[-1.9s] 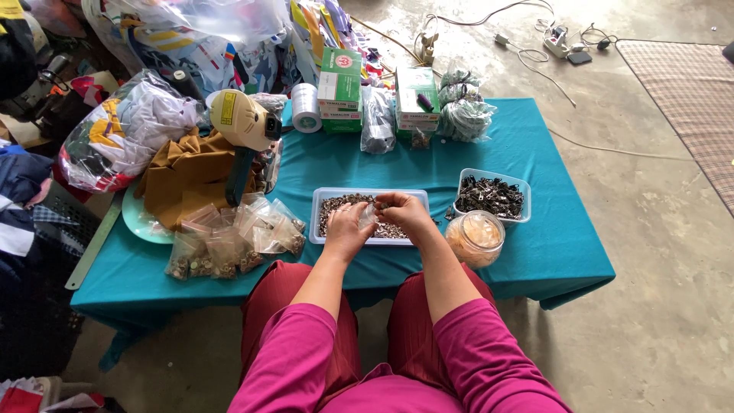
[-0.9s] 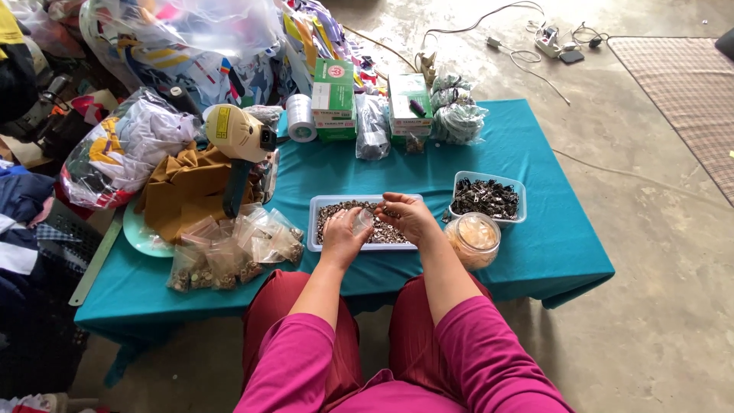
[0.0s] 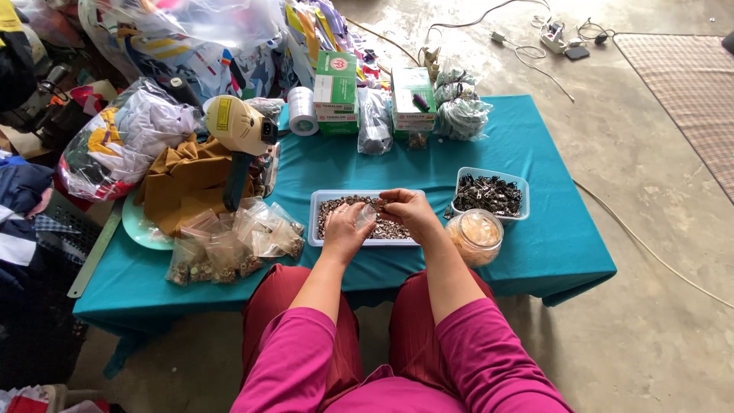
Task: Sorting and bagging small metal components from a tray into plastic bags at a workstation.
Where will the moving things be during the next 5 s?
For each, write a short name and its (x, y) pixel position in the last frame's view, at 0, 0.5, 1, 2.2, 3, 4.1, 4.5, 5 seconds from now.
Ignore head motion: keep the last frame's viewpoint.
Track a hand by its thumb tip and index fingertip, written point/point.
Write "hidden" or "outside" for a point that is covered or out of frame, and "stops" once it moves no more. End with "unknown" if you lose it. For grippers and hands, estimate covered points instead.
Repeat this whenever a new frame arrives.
handful of small metal components: (382, 206) (377, 205) (397, 210) (401, 213) (394, 213) stops
right hand: (384, 207)/(381, 193) (378, 209)/(379, 196) (395, 199)/(397, 188) (399, 203)/(398, 194) (395, 203)/(393, 195) (393, 209)/(389, 197) stops

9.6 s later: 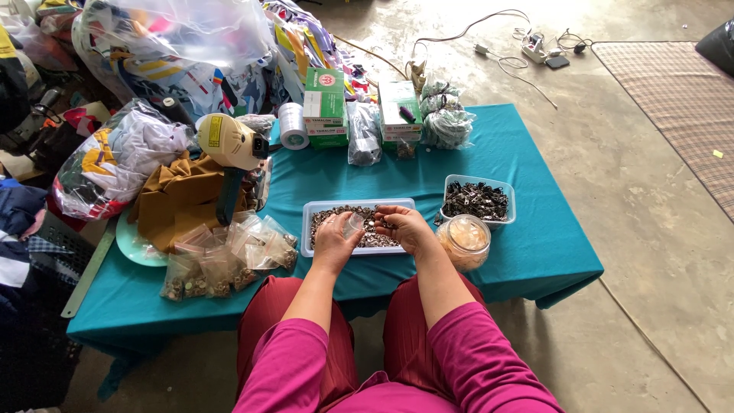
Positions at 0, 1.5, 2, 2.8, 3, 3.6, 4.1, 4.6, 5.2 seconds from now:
handful of small metal components: (385, 224) (383, 223) (382, 223) (378, 224) (377, 224) (375, 216) (365, 210) hidden hidden
right hand: (384, 218)/(378, 207) (382, 217)/(379, 208) (380, 219)/(379, 208) (379, 221)/(377, 210) (377, 221)/(377, 210) (374, 209)/(371, 200) (369, 201)/(365, 190) (362, 215)/(356, 204) (369, 220)/(358, 207)

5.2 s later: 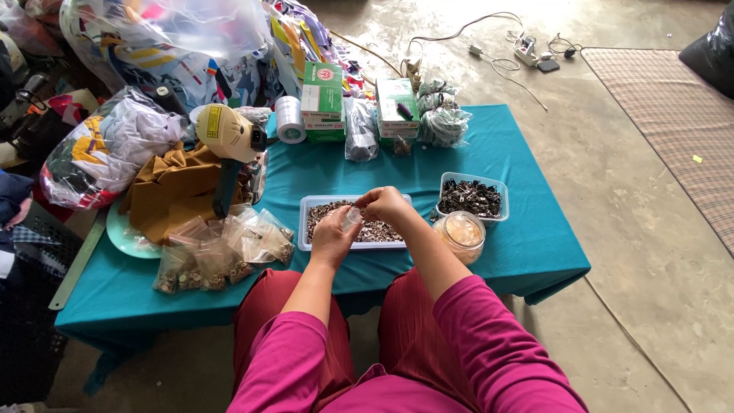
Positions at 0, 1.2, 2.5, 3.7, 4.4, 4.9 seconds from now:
right hand: (367, 215)/(357, 202) (363, 214)/(350, 208) (366, 238)/(365, 233) (381, 218)/(380, 207) stops

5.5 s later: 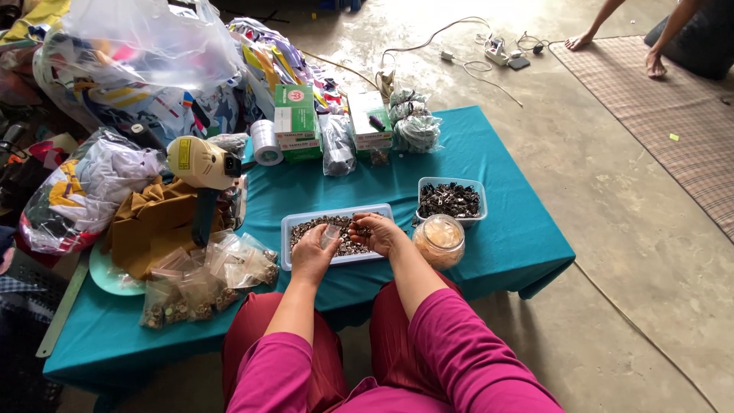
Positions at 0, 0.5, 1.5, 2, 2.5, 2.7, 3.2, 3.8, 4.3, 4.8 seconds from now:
right hand: (357, 222)/(355, 215) (357, 233)/(349, 219) (344, 231)/(335, 219) stops

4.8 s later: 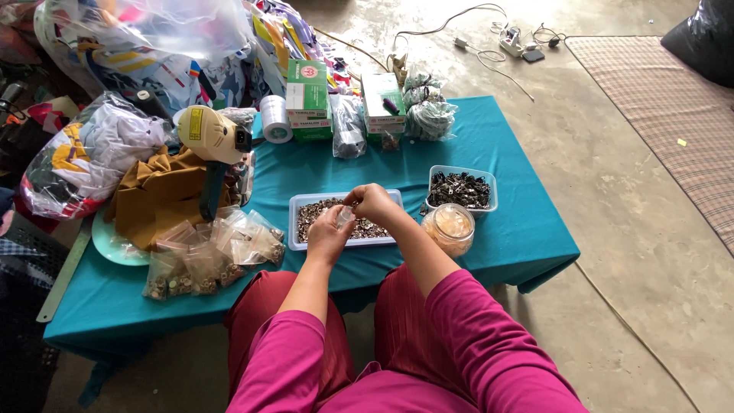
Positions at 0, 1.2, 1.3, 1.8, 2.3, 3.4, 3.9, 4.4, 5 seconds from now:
small clear plastic bag: (344, 217) (346, 217) (346, 217) (341, 216) (339, 216) (343, 222) (332, 217) (343, 226) (326, 212)
left hand: (355, 222)/(346, 210) (355, 224)/(344, 210) (355, 223)/(345, 209) (346, 208)/(342, 197) (322, 202)/(335, 194) (335, 212)/(348, 197) (336, 210)/(332, 196) (354, 222)/(353, 212) (340, 214)/(327, 199)
right hand: (354, 213)/(344, 204) (355, 209)/(342, 207) (355, 205)/(342, 201) (361, 212)/(356, 210) (347, 224)/(349, 223) (348, 225)/(348, 224) (361, 215)/(361, 211) (348, 220)/(347, 215) (339, 233)/(342, 232)

